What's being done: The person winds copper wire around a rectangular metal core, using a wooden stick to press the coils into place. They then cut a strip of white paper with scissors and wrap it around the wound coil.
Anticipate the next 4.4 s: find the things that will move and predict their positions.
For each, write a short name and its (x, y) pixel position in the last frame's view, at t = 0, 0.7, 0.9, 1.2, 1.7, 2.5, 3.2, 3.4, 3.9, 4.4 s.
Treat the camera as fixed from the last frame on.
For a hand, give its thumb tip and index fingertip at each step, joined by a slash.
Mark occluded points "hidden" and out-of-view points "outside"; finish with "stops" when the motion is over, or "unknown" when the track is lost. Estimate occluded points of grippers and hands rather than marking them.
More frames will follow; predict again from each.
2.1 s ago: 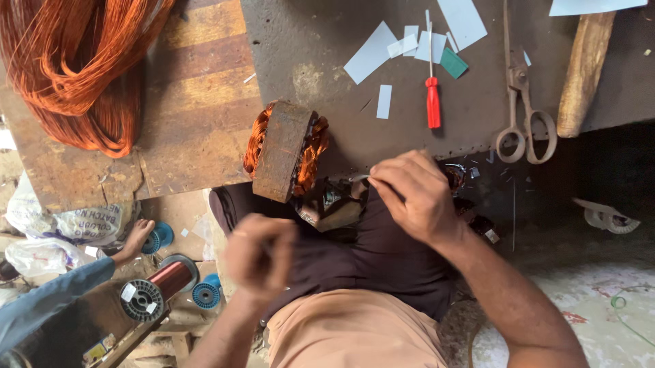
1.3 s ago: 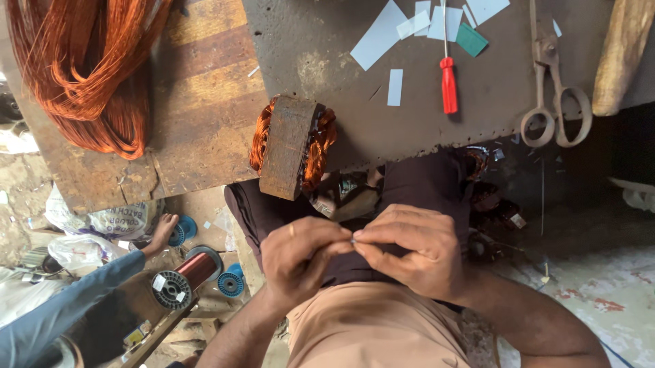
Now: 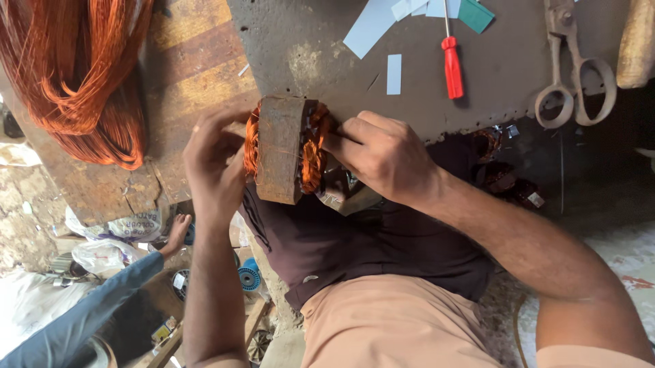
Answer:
metal stator core with copper windings: (283, 149) (282, 148) (286, 140) (289, 138) (286, 139) (295, 137) (283, 151) (287, 152) stops
left hand: (254, 136)/(246, 112) (275, 137)/(269, 99) (288, 129)/(280, 94) (282, 131)/(281, 99) (275, 133)/(274, 102) (301, 135)/(291, 69) (295, 158)/(263, 95) (273, 133)/(250, 108) (265, 132)/(271, 117) (261, 130)/(262, 116)
right hand: (332, 147)/(330, 141) (330, 144)/(342, 143) (331, 139)/(343, 133) (327, 137)/(337, 137) (344, 144)/(330, 134) (349, 155)/(354, 154) (348, 146)/(348, 134) (307, 130)/(324, 107) (317, 131)/(323, 115) (314, 129)/(322, 113)

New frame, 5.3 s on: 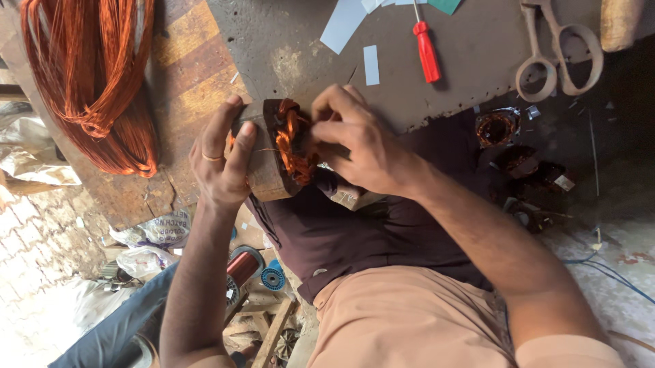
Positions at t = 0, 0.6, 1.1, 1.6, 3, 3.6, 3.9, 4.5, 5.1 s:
metal stator core with copper windings: (271, 149) (271, 147) (269, 147) (277, 143) (284, 145) stops
left hand: (253, 131)/(251, 122) (254, 126)/(244, 89) (262, 122)/(248, 93) (256, 121)/(251, 85) (257, 132)/(272, 135) (274, 139)/(278, 150) (275, 141)/(275, 153) (273, 144)/(278, 147) (276, 153)/(279, 157)
right hand: (317, 151)/(316, 142) (294, 122)/(285, 72) (297, 117)/(281, 92) (306, 203)/(316, 165) (320, 156)/(321, 144) (315, 152)/(318, 139) (340, 162)/(330, 145) (339, 170)/(318, 155) (341, 155)/(325, 147)

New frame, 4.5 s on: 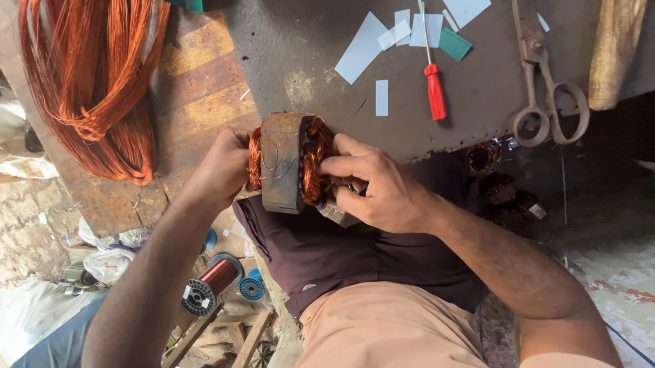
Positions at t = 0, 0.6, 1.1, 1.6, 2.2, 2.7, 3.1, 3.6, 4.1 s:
left hand: (275, 156)/(281, 160) (279, 166)/(282, 170) (278, 159)/(284, 155) (269, 171)/(276, 159) (269, 168)/(275, 152) (271, 165)/(277, 148) (270, 161)/(275, 148) (272, 155)/(269, 131) (275, 143)/(272, 124)
right hand: (343, 190)/(324, 173) (345, 174)/(330, 164) (324, 172)/(320, 157) (323, 173)/(325, 161) (322, 162)/(324, 150) (322, 160)/(328, 152) (324, 165)/(327, 153) (328, 170)/(331, 157) (321, 185)/(311, 172)

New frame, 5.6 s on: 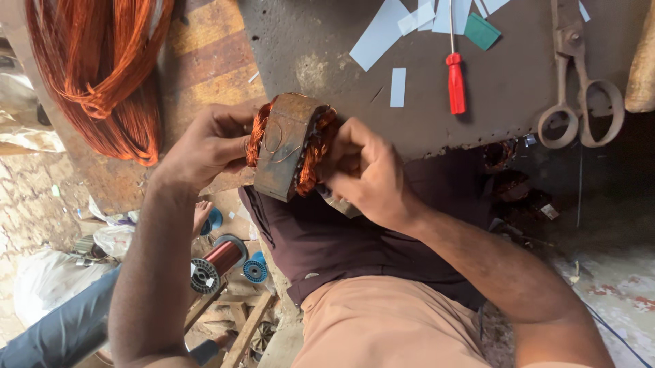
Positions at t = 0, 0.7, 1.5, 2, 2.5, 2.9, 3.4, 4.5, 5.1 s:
small white paper strip: (398, 87) (398, 87) (398, 87) (398, 87) (398, 87) (398, 87) (398, 87) (373, 228) (339, 162)
left hand: (268, 141)/(282, 126) (267, 146)/(277, 133) (276, 131)/(273, 119) (284, 130)/(281, 109) (281, 130)/(282, 111) (289, 136)/(293, 104) (291, 132)/(293, 99) (364, 231)/(370, 220) (186, 180)/(186, 180)
right hand: (321, 171)/(333, 160) (313, 168)/(336, 168) (325, 179)/(322, 167) (327, 182)/(317, 172) (326, 181)/(322, 169) (325, 178)/(324, 165) (380, 129)/(399, 93) (379, 233)/(382, 223) (353, 172)/(358, 166)

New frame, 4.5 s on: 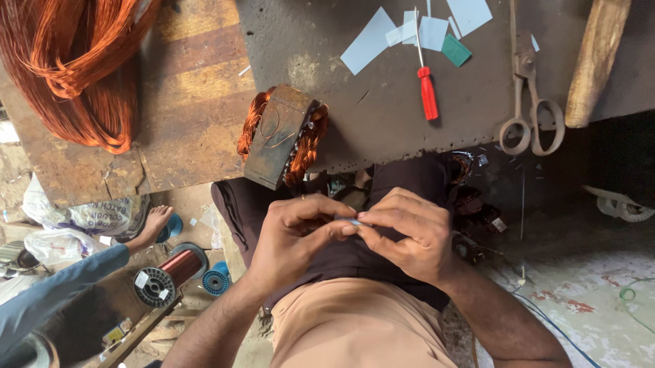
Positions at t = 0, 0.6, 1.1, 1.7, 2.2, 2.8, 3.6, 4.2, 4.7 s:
metal stator core with copper windings: (281, 136) (281, 136) (281, 136) (276, 137) (272, 136) (267, 130) (274, 132) (277, 153) (282, 143)
small white paper strip: (355, 222) (322, 157) hidden hidden hidden hidden hidden hidden hidden
left hand: (347, 225)/(352, 215) (165, 174)/(165, 174) (211, 161)/(205, 159) (249, 122)/(247, 112) (267, 126)/(271, 103) (259, 124)/(262, 101) (265, 119)/(265, 100) (300, 170)/(280, 120) (312, 170)/(292, 108)
right hand: (360, 227)/(364, 216) (335, 168)/(340, 162) (319, 156)/(320, 147) (313, 151)/(319, 150) (315, 156)/(308, 150) (313, 169)/(305, 148) (318, 164)/(298, 143) (299, 195)/(290, 186) (318, 183)/(294, 173)

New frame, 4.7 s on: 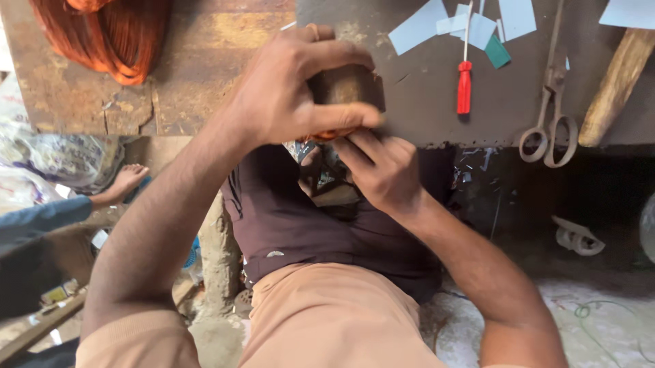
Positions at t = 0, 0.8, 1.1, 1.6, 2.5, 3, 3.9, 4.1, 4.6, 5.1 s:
metal stator core with copper windings: (341, 94) (314, 92) (346, 74) (341, 72) (340, 70) (321, 55) (322, 69) (323, 75) (362, 112) (362, 109)
left hand: (373, 123)/(368, 59) (328, 124)/(326, 55) (374, 91)/(369, 36) (368, 96)/(374, 48) (369, 82)/(372, 37) (348, 42)/outside (348, 99)/outside (354, 115)/outside (352, 170)/(304, 59) (354, 150)/(329, 106)
right hand: (349, 151)/(332, 134) (349, 152)/(351, 142) (352, 125)/(341, 112) (337, 128)/(328, 116) (346, 120)/(334, 111) (331, 117)/(314, 106) (333, 118)/(324, 114) (355, 128)/(352, 125) (357, 165)/(377, 128) (370, 158)/(382, 128)

